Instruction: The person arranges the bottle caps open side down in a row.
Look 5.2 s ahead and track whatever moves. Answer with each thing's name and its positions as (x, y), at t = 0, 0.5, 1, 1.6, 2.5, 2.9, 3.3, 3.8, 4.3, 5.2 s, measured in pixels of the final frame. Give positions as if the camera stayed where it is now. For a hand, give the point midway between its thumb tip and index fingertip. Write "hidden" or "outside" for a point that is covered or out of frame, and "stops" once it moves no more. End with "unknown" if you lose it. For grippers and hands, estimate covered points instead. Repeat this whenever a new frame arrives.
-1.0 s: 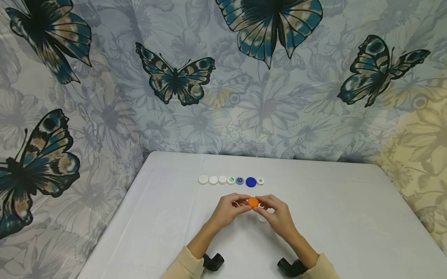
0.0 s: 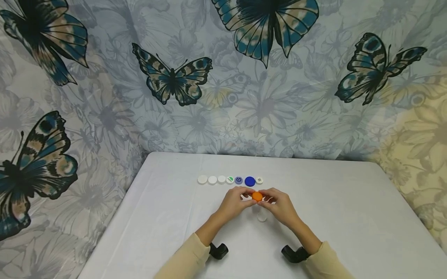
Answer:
orange bottle cap: (257, 196) (267, 183) (268, 177) (268, 181) stops
white bottle cap with green print: (262, 217) (262, 217) (262, 217) (262, 217) (262, 217) (262, 216) (262, 216) (258, 214) (252, 203) (252, 195)
left hand: (263, 197) (271, 184) (273, 178) (271, 184) (265, 216) (266, 218) (266, 218) (263, 217) (257, 205) (257, 195)
right hand: (264, 199) (274, 184) (276, 179) (278, 185) (270, 218) (270, 220) (269, 220) (265, 217) (259, 206) (261, 198)

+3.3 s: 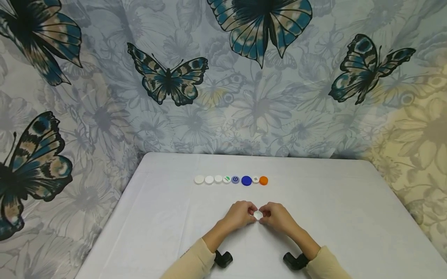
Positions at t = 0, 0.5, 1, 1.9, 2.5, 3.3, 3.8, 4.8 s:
white bottle cap with green print: (258, 215) (254, 213) (249, 202) (248, 194) (250, 194) (248, 198) stops
left hand: (262, 217) (259, 215) (254, 204) (253, 194) (253, 195) (253, 197) (254, 200) (257, 200)
right hand: (266, 219) (262, 216) (255, 205) (258, 197) (258, 196) (256, 200) stops

